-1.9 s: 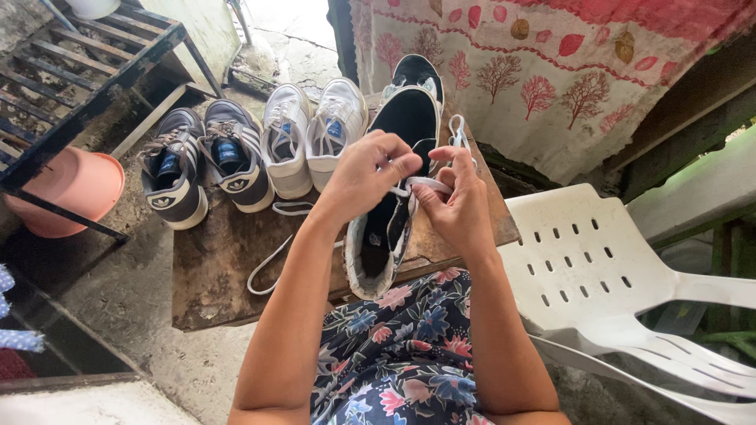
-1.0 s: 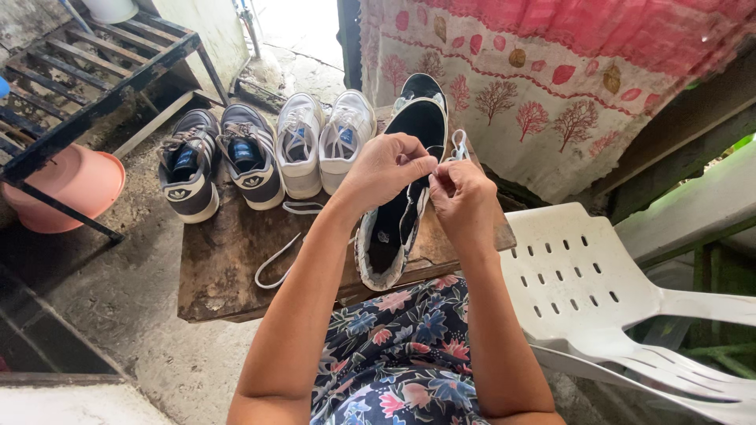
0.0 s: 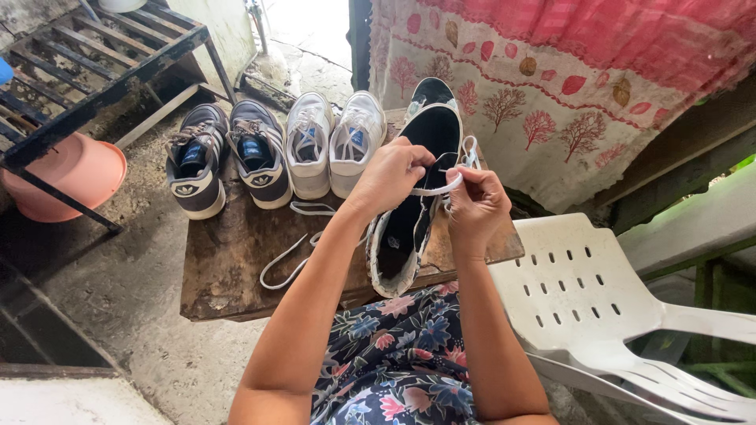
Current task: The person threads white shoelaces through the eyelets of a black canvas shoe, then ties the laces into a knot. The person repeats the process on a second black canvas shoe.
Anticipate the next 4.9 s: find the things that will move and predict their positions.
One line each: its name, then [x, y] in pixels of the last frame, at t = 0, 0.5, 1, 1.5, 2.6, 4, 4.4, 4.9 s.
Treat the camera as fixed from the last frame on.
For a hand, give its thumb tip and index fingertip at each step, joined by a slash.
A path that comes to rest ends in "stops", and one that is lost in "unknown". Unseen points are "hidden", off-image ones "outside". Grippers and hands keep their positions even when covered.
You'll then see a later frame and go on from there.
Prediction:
black canvas shoe: [411, 203] [412, 205] [411, 205] [415, 205] [418, 185] [413, 197] [417, 178] [416, 180]
white shoelace: [435, 190] [428, 193] [431, 193] [433, 190] [387, 178] [403, 188] [366, 194] [381, 184]
left hand: [423, 171]/[433, 162] [419, 177]/[431, 163] [424, 177]/[435, 162] [430, 173]/[435, 160] [426, 188]/[434, 163] [352, 303]/[359, 296] [429, 199]/[431, 189] [419, 214]/[418, 219]
right hand: [454, 171]/[458, 171] [445, 176]/[447, 176] [447, 173]/[452, 177] [439, 169]/[445, 167] [435, 189]/[458, 156] [446, 178]/[451, 185] [439, 175]/[449, 183] [442, 171]/[450, 185]

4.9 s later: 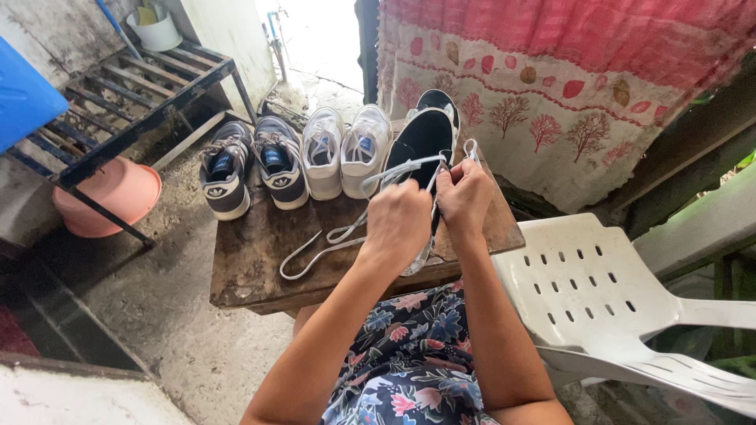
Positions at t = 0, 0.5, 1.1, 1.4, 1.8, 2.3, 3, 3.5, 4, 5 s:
black canvas shoe: [417, 177] [415, 193] [417, 175] [414, 186] [412, 193] [416, 192] [412, 200] [414, 186] [414, 186] [406, 184]
white shoelace: [384, 179] [398, 181] [380, 188] [390, 183] [401, 177] [424, 171] [430, 209] [411, 193] [412, 198] [404, 176]
left hand: [419, 206]/[419, 211] [382, 306]/[374, 307] [429, 183]/[428, 180] [421, 231]/[421, 227] [394, 317]/[404, 305] [413, 183]/[415, 164] [427, 194]/[423, 193] [414, 239]/[415, 242] [401, 246]/[407, 252] [382, 197]/[380, 191]
right hand: [441, 168]/[448, 181] [439, 168]/[449, 181] [440, 169]/[448, 179] [440, 168]/[449, 181] [441, 169]/[448, 177] [438, 168]/[446, 177] [436, 173]/[446, 181] [436, 169]/[448, 179] [439, 170]/[447, 183] [436, 161]/[443, 167]

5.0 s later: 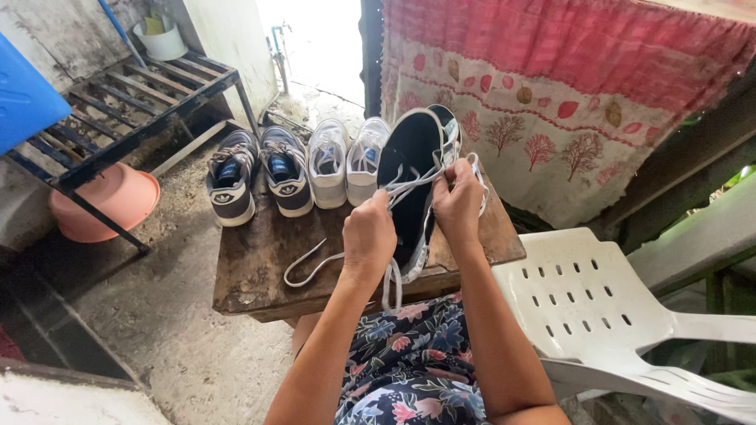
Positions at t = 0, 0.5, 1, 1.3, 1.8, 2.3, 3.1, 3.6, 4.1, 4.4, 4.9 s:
black canvas shoe: [410, 192] [429, 173] [424, 176] [426, 177] [413, 173] [423, 173] [405, 190] [405, 198] [400, 202] stops
white shoelace: [408, 185] [416, 174] [413, 183] [403, 178] [404, 177] [404, 174] [390, 167] [389, 169] [381, 217] [394, 218] [404, 208]
left hand: [386, 205]/[385, 199] [405, 194]/[396, 191] [392, 180]/[389, 177] [377, 172]/[375, 177] [389, 202]/[394, 187] [388, 196]/[380, 176] [371, 174]/[365, 164] [382, 171]/[381, 158] [378, 164]/[382, 152] [393, 185]/[387, 153] [352, 229]/[357, 231]
right hand: [438, 172]/[446, 177] [455, 166]/[459, 171] [447, 172]/[454, 177] [448, 171]/[455, 176] [434, 169]/[440, 171] [445, 166]/[451, 172] [432, 163]/[439, 167] [425, 165]/[434, 168] [394, 188]/[386, 209] [396, 187]/[388, 188] [457, 160]/[451, 169]

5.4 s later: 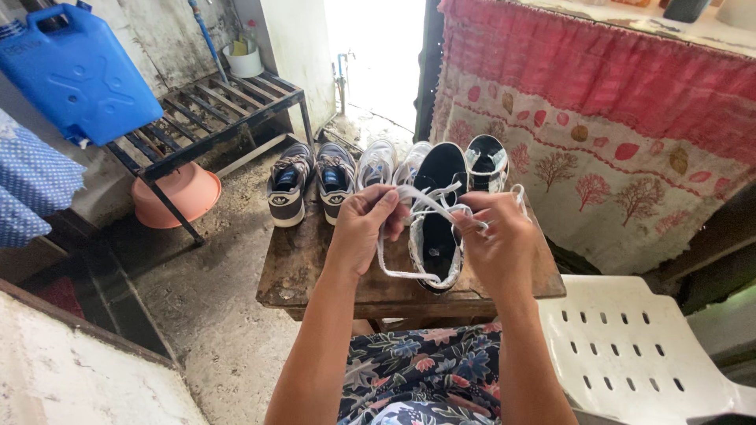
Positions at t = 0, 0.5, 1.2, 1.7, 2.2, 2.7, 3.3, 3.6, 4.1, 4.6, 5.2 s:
white shoelace: [425, 203] [396, 192] [425, 211] [440, 208] [439, 220] [438, 209] [441, 207] [437, 205] [460, 221] [471, 225] [497, 179]
left hand: [392, 195]/[403, 195] [326, 152]/[334, 148] [403, 191]/[420, 172] [436, 229]/[442, 215] [437, 236]/[438, 226] [429, 228]/[431, 221] [447, 232]/[450, 225] [442, 230]/[442, 221] [453, 227]/[456, 242] [421, 212]/[415, 226] [455, 185]/[444, 197]
right hand: [453, 216]/[467, 200] [463, 237]/[457, 247] [443, 251]/[446, 245] [441, 232]/[455, 238] [446, 235]/[445, 221] [453, 226]/[450, 224] [449, 228]/[449, 219] [443, 229]/[442, 218] [493, 196]/[485, 196] [572, 198]/[569, 201] [559, 177]/[542, 188]

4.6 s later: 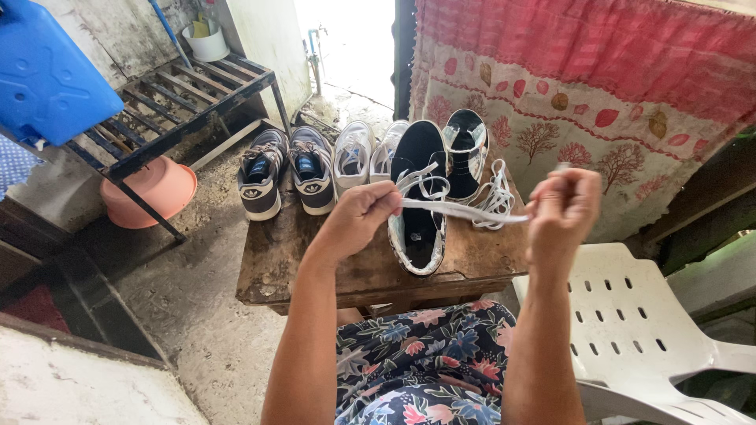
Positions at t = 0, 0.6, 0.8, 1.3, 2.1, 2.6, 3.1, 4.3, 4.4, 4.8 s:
white shoelace: [455, 209] [478, 161] [491, 165] [484, 169] [449, 217] [436, 158] [426, 150] [446, 148] [446, 145] [446, 160]
left hand: [402, 199]/[397, 213] [435, 169]/[425, 182] [428, 163]/[419, 175] [415, 151]/[413, 159] [446, 152]/[449, 152] [440, 183]/[427, 154] [430, 168]/[422, 168] [402, 147]/[406, 145] [412, 153]/[415, 151] [438, 178]/[445, 148]
right hand: [557, 175]/[553, 179] [542, 155]/[525, 167] [575, 170]/[555, 181] [567, 187]/[545, 196] [443, 148]/[447, 132] [443, 129]/[445, 153] [436, 133]/[426, 152] [504, 147]/[478, 167] [504, 139]/[479, 158] [482, 146]/[462, 173]

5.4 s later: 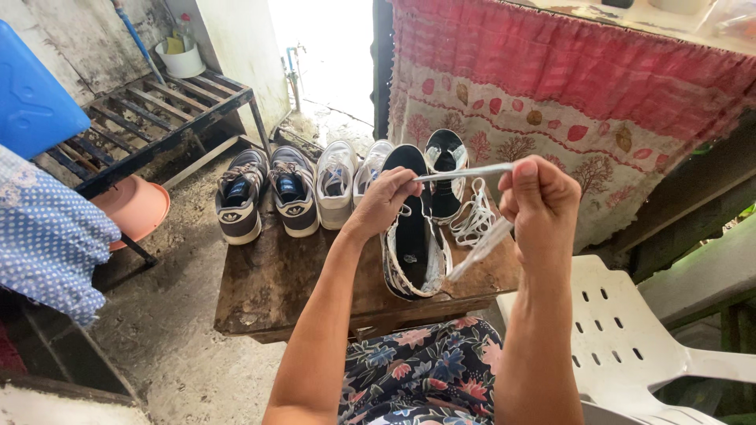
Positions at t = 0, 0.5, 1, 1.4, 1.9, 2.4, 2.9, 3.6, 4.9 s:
white shoelace: [467, 172] [450, 274] [454, 254] [457, 262] [452, 254] [454, 251] [453, 269] [446, 225] [454, 214]
left hand: [418, 183]/[417, 191] [413, 185]/[420, 177] [401, 179]/[404, 175] [416, 193]/[413, 188] [430, 144]/[431, 138] [422, 149]/[424, 138] [423, 213]/[411, 180] [400, 202]/[385, 179] [433, 215]/[407, 176]
right hand: [518, 164]/[501, 191] [412, 171]/[417, 153] [423, 171]/[420, 175] [412, 190]/[417, 193] [415, 187]/[415, 192] [424, 181]/[424, 191] [401, 176]/[405, 189] [433, 163]/[427, 183] [451, 176]/[442, 189]

